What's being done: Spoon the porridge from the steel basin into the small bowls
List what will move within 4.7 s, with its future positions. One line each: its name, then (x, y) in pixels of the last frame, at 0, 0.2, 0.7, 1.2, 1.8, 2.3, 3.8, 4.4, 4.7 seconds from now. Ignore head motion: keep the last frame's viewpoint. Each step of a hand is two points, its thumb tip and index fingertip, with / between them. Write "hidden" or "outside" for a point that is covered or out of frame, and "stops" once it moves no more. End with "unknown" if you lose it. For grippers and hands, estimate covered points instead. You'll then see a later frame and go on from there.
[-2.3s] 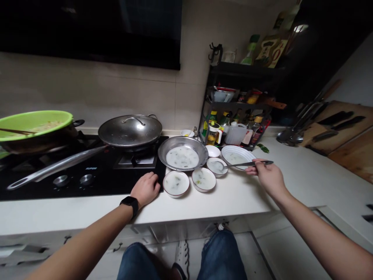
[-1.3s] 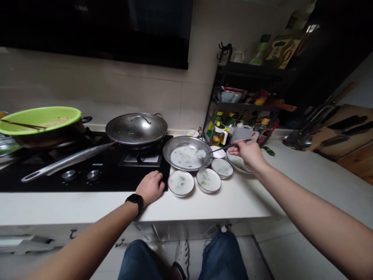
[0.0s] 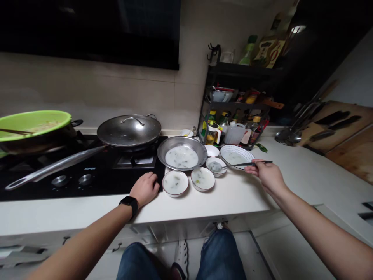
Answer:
long-handled steel ladle: (239, 165) (240, 162) (229, 147) (198, 155) (236, 164) (240, 164) (233, 161) (238, 164) (241, 156)
right hand: (253, 161)/(252, 160) (254, 159)/(253, 158) (246, 141)/(244, 141) (203, 160)/(200, 158) (247, 164)/(245, 163) (256, 160)/(254, 159) (242, 162)/(241, 160) (252, 161)/(251, 159) (258, 151)/(255, 150)

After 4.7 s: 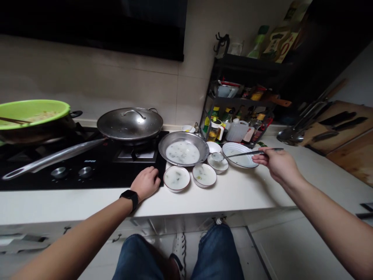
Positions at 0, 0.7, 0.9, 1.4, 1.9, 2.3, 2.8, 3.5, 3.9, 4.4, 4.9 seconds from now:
long-handled steel ladle: (244, 153) (202, 144) (193, 153) (236, 157) (240, 163) (243, 156) (220, 142) (211, 148) (237, 161) (241, 163) (227, 142)
right hand: (262, 149)/(259, 148) (211, 140)/(210, 139) (203, 163)/(197, 162) (250, 157)/(245, 157) (257, 160)/(255, 159) (262, 154)/(258, 151) (239, 135)/(237, 134) (223, 155)/(217, 152) (246, 162)/(246, 160) (257, 159)/(256, 158) (245, 138)/(243, 136)

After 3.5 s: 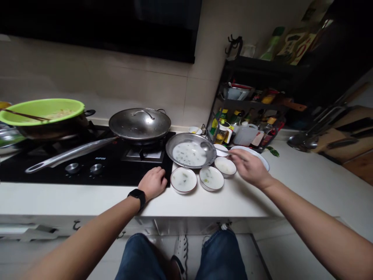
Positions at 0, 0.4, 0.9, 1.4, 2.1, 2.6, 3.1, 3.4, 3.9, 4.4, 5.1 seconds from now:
long-handled steel ladle: (220, 151) (247, 166) (250, 168) (236, 146) (223, 151) (245, 167) (249, 167) (255, 152) (215, 150) (247, 150) (245, 169)
right hand: (233, 159)/(226, 156) (257, 167)/(256, 165) (268, 165)/(267, 164) (256, 142)/(254, 141) (237, 160)/(230, 156) (256, 168)/(254, 167) (266, 164)/(265, 164) (273, 148)/(271, 148) (228, 142)/(227, 144) (260, 151)/(253, 150) (259, 165)/(258, 167)

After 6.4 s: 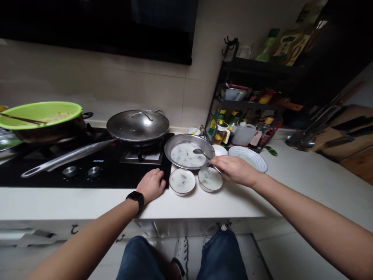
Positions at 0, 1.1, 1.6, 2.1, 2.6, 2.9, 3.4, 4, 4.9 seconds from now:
long-handled steel ladle: (208, 158) (249, 160) (218, 151) (248, 156) (244, 170) (250, 166) (222, 149) (243, 161) (244, 150)
right hand: (219, 166)/(210, 164) (266, 155)/(265, 156) (232, 145)/(229, 146) (259, 161)/(253, 156) (255, 169)/(254, 169) (267, 162)/(266, 163) (236, 142)/(234, 144) (256, 166)/(248, 163) (260, 143)/(259, 144)

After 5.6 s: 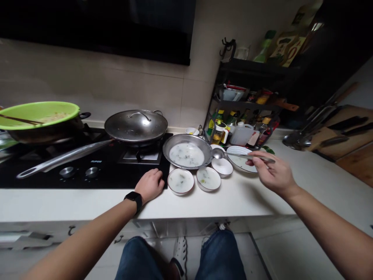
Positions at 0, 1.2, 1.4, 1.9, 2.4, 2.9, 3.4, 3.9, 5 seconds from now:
long-handled steel ladle: (240, 156) (208, 154) (209, 158) (237, 175) (234, 174) (233, 154) (209, 148) (236, 158) (237, 168)
right hand: (250, 160)/(242, 155) (219, 158)/(215, 155) (222, 169)/(214, 166) (252, 176)/(246, 174) (253, 168)/(251, 168) (256, 149)/(252, 147) (217, 147)/(216, 146) (247, 163)/(245, 159) (255, 162)/(254, 162)

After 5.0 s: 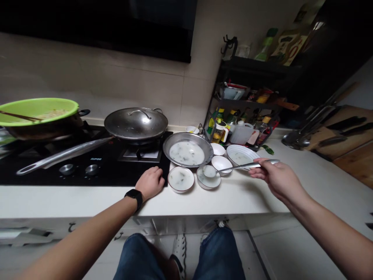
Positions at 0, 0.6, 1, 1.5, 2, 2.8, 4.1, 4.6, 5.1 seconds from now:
long-handled steel ladle: (237, 166) (214, 146) (203, 149) (235, 172) (230, 175) (229, 149) (234, 177) (235, 171) (219, 147)
right hand: (256, 160)/(254, 160) (228, 138)/(227, 138) (214, 157)/(206, 154) (252, 174)/(245, 170) (245, 167)/(245, 169) (248, 141)/(247, 142) (250, 172)/(245, 173) (253, 163)/(252, 164) (234, 140)/(234, 141)

